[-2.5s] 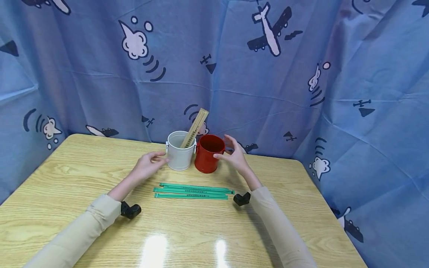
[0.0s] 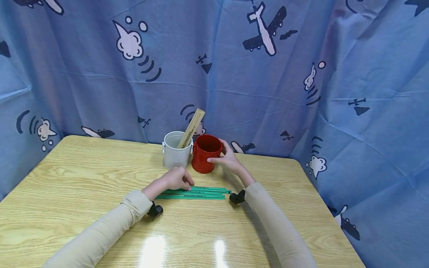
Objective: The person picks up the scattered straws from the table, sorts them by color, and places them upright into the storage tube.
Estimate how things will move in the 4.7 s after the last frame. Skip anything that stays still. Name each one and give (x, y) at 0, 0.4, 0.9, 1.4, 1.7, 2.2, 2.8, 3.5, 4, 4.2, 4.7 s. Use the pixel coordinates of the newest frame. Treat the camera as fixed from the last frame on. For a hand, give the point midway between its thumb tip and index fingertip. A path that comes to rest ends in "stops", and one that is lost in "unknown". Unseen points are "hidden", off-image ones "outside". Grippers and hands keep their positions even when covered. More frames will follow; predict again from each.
green wrapped straw: (192, 188) (191, 187) (191, 182) (189, 171) (189, 166) (190, 155) (197, 139) (204, 115) (206, 117) (208, 124) (212, 134)
left hand: (199, 187) (198, 187) (196, 182) (195, 173) (195, 168) (197, 156) (203, 142) (209, 121) (212, 123) (213, 127) (218, 136)

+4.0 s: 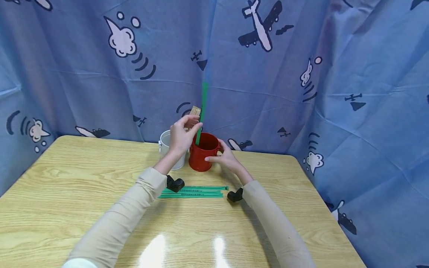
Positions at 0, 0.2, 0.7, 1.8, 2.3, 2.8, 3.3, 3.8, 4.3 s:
green wrapped straw: (202, 115) (204, 122) (209, 132) (215, 138) stops
left hand: (209, 120) (210, 125) (214, 133) (210, 137) (207, 153) (204, 169) (203, 179) (201, 185) (200, 187)

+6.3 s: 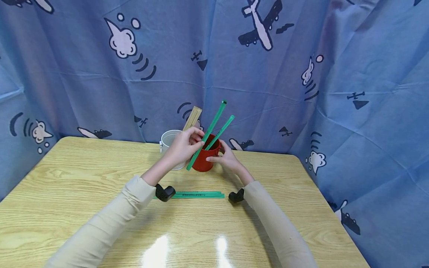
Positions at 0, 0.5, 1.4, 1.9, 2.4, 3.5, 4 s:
green wrapped straw with dark tip: (206, 136) (208, 113) (210, 132) (214, 136) (220, 144) stops
left hand: (211, 139) (212, 119) (217, 132) (218, 138) (218, 138) (206, 160) (204, 181)

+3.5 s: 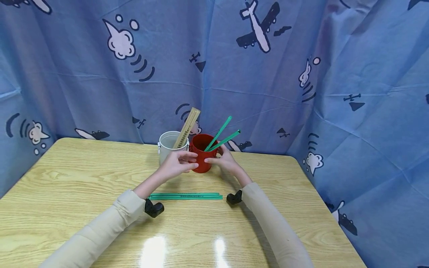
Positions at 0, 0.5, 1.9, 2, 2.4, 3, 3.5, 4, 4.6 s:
green wrapped straw: (184, 194) (184, 194) (183, 194) (183, 194) (182, 194) (186, 183) (192, 169) (200, 148) (197, 118)
left hand: (205, 161) (202, 182) (192, 193) (191, 193) (191, 193) (192, 184) (200, 169) (206, 150) (203, 122)

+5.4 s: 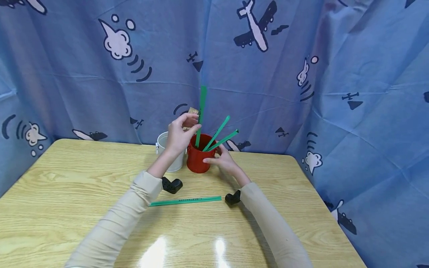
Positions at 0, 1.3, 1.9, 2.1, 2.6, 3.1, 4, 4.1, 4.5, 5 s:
green wrapped straw: (200, 121) (212, 138) (216, 141) stops
left hand: (208, 121) (218, 140) (215, 139) (212, 138) (206, 147) (200, 161) (201, 192) (201, 194) (199, 198) (197, 192)

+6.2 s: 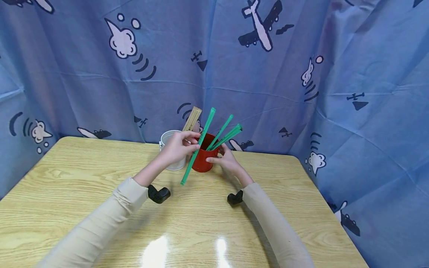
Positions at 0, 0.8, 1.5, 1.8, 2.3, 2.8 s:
green wrapped straw: (198, 147) (203, 120) (206, 115) (207, 123) (208, 132) (210, 135)
left hand: (208, 141) (210, 117) (212, 115) (214, 119) (215, 130) (217, 135)

